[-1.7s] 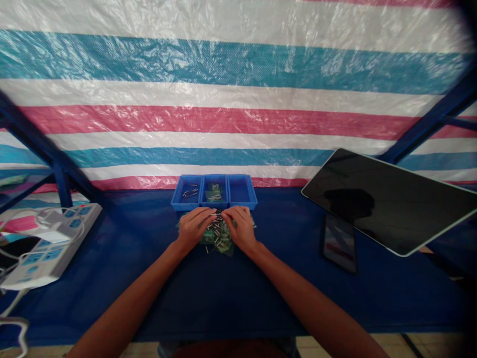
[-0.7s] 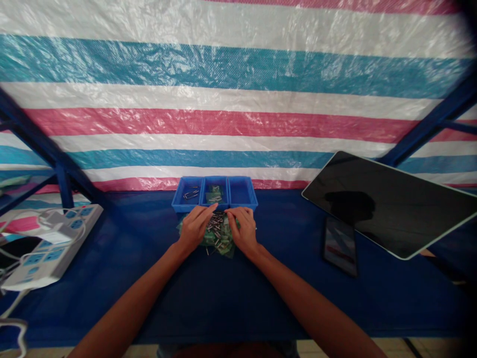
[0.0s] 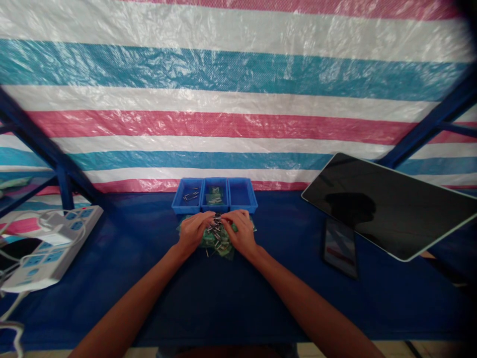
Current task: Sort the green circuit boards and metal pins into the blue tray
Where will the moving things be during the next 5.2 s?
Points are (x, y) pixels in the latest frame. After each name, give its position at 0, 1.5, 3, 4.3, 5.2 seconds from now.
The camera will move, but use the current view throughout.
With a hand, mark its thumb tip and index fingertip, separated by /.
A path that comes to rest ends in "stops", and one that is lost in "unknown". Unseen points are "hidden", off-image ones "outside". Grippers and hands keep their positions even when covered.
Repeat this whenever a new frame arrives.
right hand: (224, 221)/(221, 219) (223, 237)/(223, 235) (227, 216)/(224, 218) stops

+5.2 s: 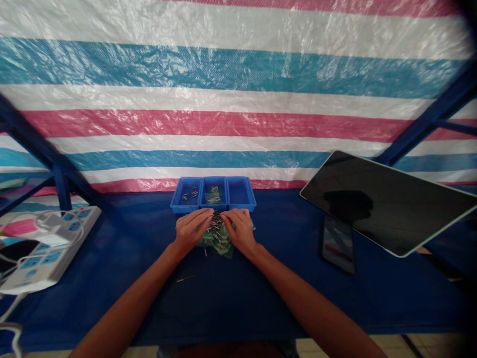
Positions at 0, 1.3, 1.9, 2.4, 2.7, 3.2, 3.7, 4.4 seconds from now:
thin metal pin: (183, 279) (183, 279) (204, 241) (219, 215) stops
left hand: (209, 219)/(213, 214) (187, 199)/(189, 195) (192, 205)/(197, 201) (211, 219)/(215, 216) (209, 218)/(212, 216) stops
right hand: (224, 218)/(220, 218) (196, 265)/(197, 257) (211, 234)/(209, 236) (224, 216)/(222, 216) stops

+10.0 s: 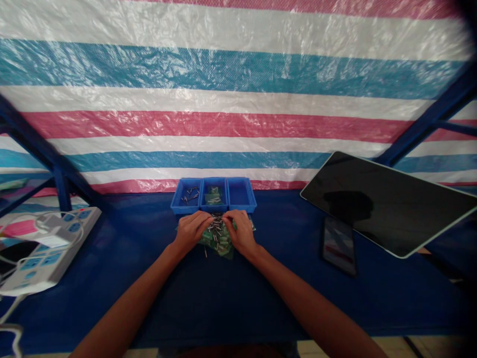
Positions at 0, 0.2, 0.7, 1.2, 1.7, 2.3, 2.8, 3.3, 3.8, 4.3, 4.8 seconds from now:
left hand: (210, 221)/(212, 219) (211, 221)/(212, 218) (211, 221)/(213, 218) (210, 222)/(215, 218) (195, 210)/(197, 203) (204, 215)/(206, 213) (211, 227)/(209, 228) (205, 218)/(207, 217) (210, 220)/(210, 217) (209, 220)/(209, 221) (208, 219)/(211, 217)

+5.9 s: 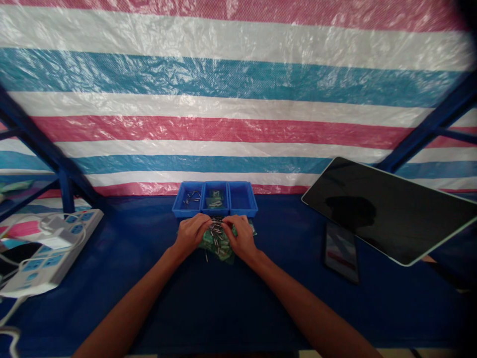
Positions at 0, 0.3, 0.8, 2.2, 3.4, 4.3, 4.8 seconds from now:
left hand: (209, 223)/(212, 223) (212, 225)/(212, 223) (211, 225)/(212, 223) (209, 223)/(216, 213) (208, 223)/(214, 215) (211, 224)/(213, 223) (211, 224)/(214, 221)

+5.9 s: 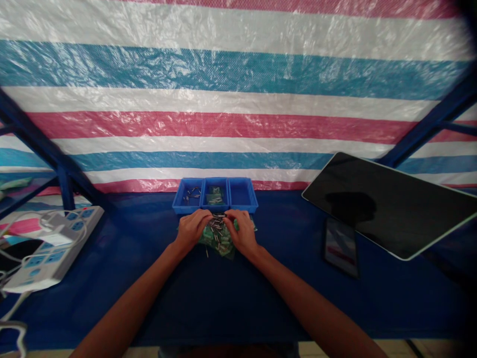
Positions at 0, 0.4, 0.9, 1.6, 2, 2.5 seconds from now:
left hand: (209, 218)/(212, 217) (212, 220)/(213, 218) (211, 220)/(213, 220) (211, 220)/(215, 215) (207, 217)/(212, 211) (210, 217)/(216, 206)

